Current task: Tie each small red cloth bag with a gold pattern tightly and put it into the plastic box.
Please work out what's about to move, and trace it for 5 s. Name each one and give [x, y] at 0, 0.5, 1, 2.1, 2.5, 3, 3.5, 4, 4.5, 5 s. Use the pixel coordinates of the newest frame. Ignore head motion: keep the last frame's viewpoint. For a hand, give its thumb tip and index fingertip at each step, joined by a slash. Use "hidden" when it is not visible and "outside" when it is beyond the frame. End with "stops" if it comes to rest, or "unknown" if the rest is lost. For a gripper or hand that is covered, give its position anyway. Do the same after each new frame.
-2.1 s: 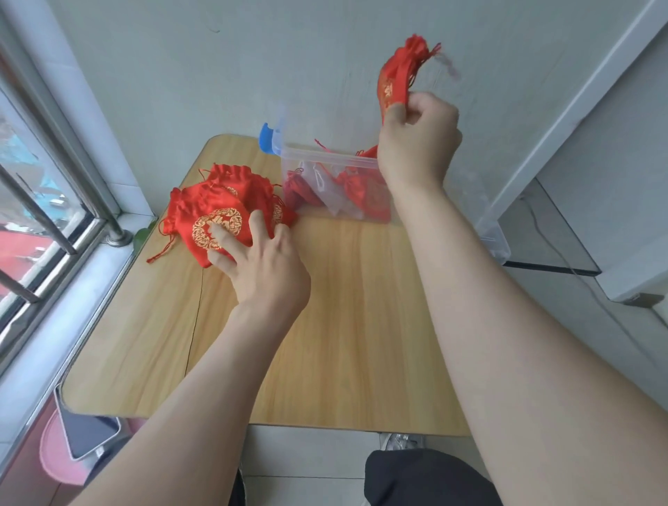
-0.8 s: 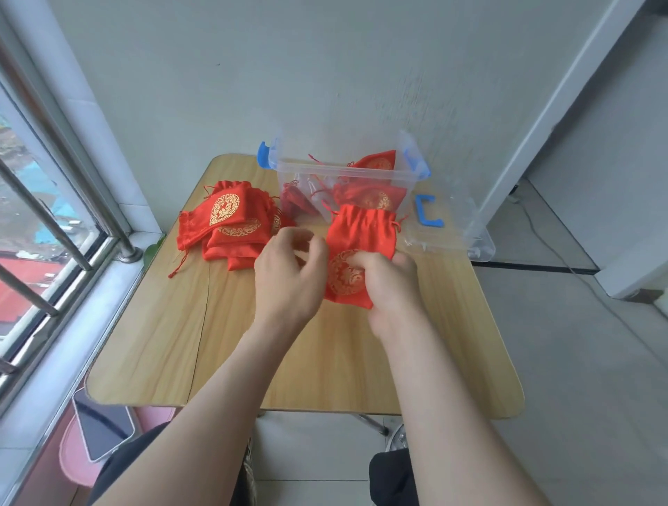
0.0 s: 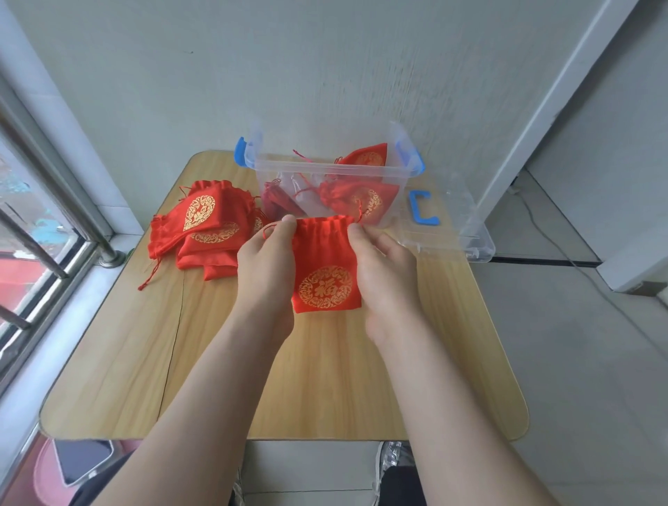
red drawstring bag with gold pattern: [326, 265] [324, 261] [330, 259] [320, 284] [324, 290] [326, 294] [317, 293] [324, 287] [320, 274] [331, 282]
left hand: [293, 218]/[307, 230] [296, 218]/[305, 214] [251, 225]/[262, 221] [299, 253]/[316, 243] [318, 260]/[323, 271] [338, 260]/[338, 274] [321, 256]/[325, 268] [327, 287]/[329, 261] [311, 274]/[304, 269] [330, 247]/[328, 280]
right hand: [351, 224]/[344, 229] [360, 215]/[354, 219] [408, 230]/[395, 233] [345, 237]/[334, 244] [326, 239]/[325, 236] [334, 242]/[339, 235] [328, 264]/[318, 250] [348, 265]/[334, 267] [334, 274]/[333, 273] [341, 263]/[341, 266]

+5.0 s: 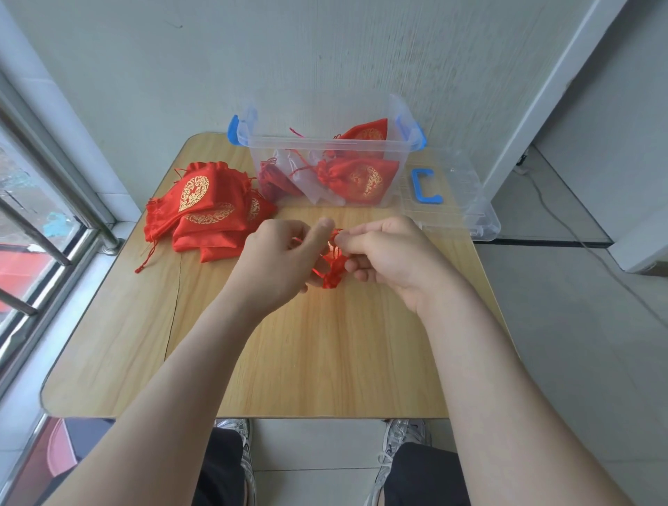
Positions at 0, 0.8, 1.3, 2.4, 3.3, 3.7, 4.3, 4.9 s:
red drawstring bag with gold pattern: [330, 262] [333, 250] [326, 252] [335, 269] [325, 273] [329, 282] [325, 262] [329, 274]
left hand: [326, 223]/[325, 257] [265, 276]/[276, 263] [306, 277]/[314, 288] [312, 251]/[297, 276] [313, 251]/[321, 270] [322, 241]/[320, 264] [315, 255]/[318, 268] [316, 280]/[324, 298]
right hand: [338, 241]/[338, 244] [377, 283]/[369, 266] [336, 275]/[331, 277] [328, 277]/[324, 283] [327, 256]/[317, 260] [324, 255]/[326, 258] [332, 251]/[333, 267] [345, 260]/[328, 260]

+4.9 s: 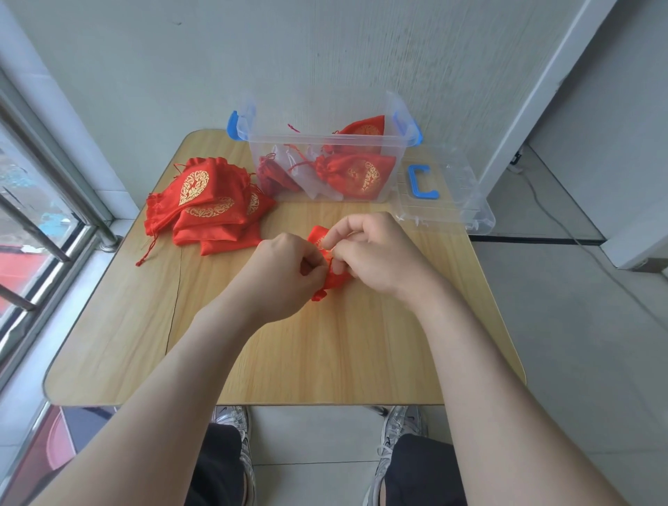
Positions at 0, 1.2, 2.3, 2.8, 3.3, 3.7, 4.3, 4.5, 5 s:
red drawstring bag with gold pattern: [328, 265] [299, 235] [325, 239] [339, 263] [340, 259] [341, 257] [343, 264] [342, 265] [331, 257]
left hand: [315, 271]/[324, 288] [306, 257]/[317, 267] [310, 238]/[321, 227] [311, 232]/[310, 223] [324, 224]/[332, 225] [318, 220]/[316, 241] [324, 211]/[316, 242] [314, 210]/[304, 237] [310, 212]/[298, 237]
right hand: [343, 251]/[327, 251] [322, 254]/[307, 244] [340, 243]/[322, 252] [332, 251]/[325, 248] [332, 238]/[327, 234] [329, 239]/[323, 233] [328, 243]/[323, 246] [319, 244]/[319, 242] [319, 256]/[333, 262]

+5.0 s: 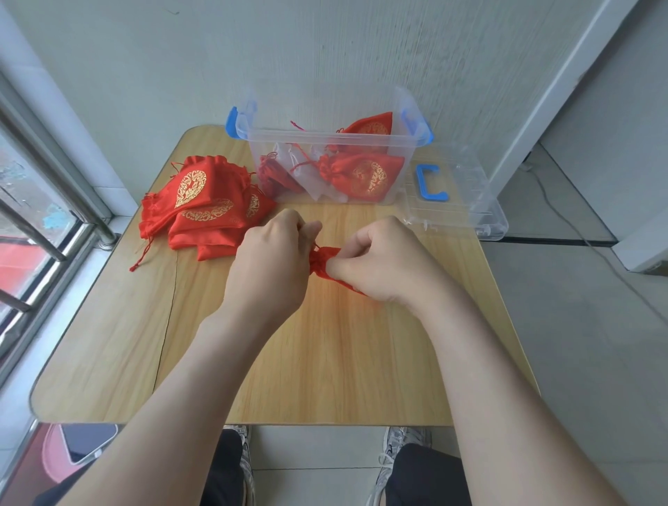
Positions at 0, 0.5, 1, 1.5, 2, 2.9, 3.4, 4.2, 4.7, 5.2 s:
red drawstring bag with gold pattern: [335, 267] [330, 269] [331, 269] [352, 205] [339, 77] [376, 123] stops
red drawstring bag with gold pattern: [182, 193] [182, 193] [182, 193] [182, 193] [182, 193] [182, 193] [173, 195] [318, 214] [333, 231] [346, 247]
left hand: [313, 218]/[300, 245] [298, 226]/[301, 231] [287, 219]/[307, 244] [271, 192]/[282, 216] [301, 229]/[312, 235] [247, 242]/[251, 241] [225, 264]/[241, 264] [275, 184]/[289, 200] [308, 194]/[334, 221] [309, 187]/[308, 230]
right hand: [322, 266]/[336, 272] [334, 276]/[346, 279] [331, 293]/[326, 256] [368, 189]/[357, 181] [355, 94]/[344, 75] [276, 164]/[255, 162] [204, 188]/[201, 201] [316, 256]/[332, 210] [361, 217]/[353, 235] [387, 205]/[375, 201]

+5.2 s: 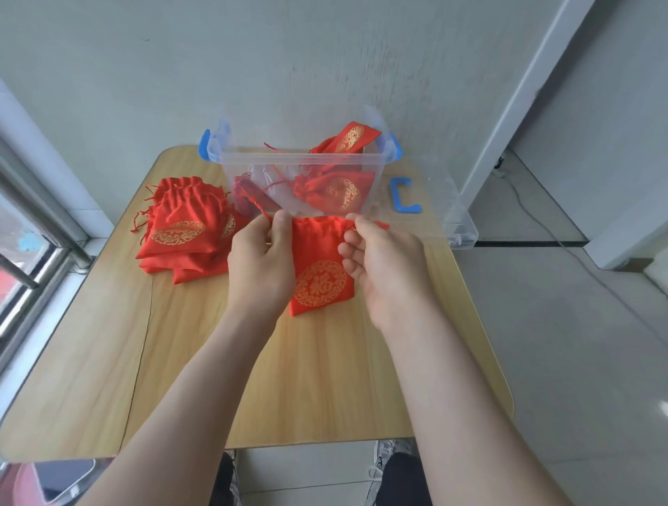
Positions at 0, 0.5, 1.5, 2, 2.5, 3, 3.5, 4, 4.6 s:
red drawstring bag with gold pattern: [320, 264] [318, 241] [299, 257] [295, 268] [299, 281] [303, 271] [306, 290] [298, 288] [296, 282]
left hand: [279, 208]/[281, 250] [268, 211]/[271, 211] [215, 218]/[232, 224] [235, 211]/[254, 225] [289, 246]/[292, 249] [299, 255]/[305, 263] [308, 271]/[310, 286] [305, 260]/[308, 279] [290, 276]/[299, 277]
right hand: [357, 223]/[344, 219] [367, 212]/[345, 212] [366, 255]/[343, 245] [327, 240]/[308, 250] [312, 239]/[308, 270] [321, 232]/[314, 247] [313, 237]/[300, 253] [323, 251]/[311, 239] [309, 262]/[301, 267]

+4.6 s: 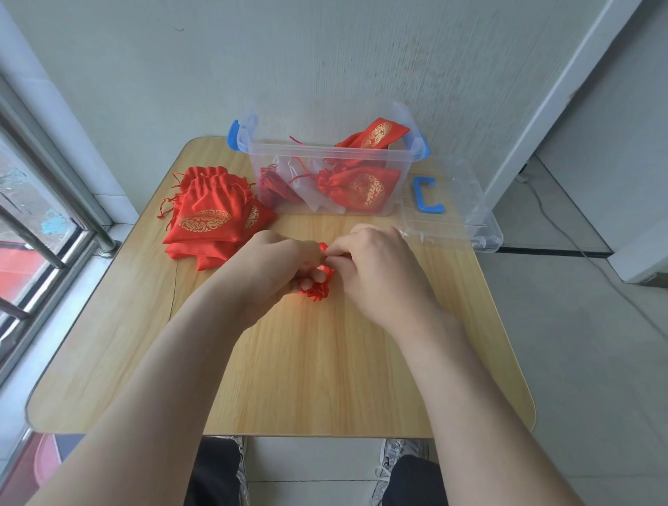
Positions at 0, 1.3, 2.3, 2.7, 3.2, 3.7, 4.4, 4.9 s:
red drawstring bag with gold pattern: [318, 275] [337, 261] [334, 255] [331, 258] [333, 253] [334, 259] [324, 308] [314, 375]
left hand: [313, 269]/[321, 270] [326, 251]/[327, 263] [332, 300]/[327, 292] [338, 308]/[327, 305] [320, 286]/[330, 293] [328, 262]/[314, 285] [303, 283]/[295, 319] [306, 316]/[287, 353]
right hand: [333, 256]/[324, 260] [345, 248]/[337, 257] [353, 290]/[339, 271] [352, 279]/[343, 282] [354, 269]/[344, 270] [351, 259]/[343, 270] [342, 291]/[324, 291] [313, 343]/[324, 335]

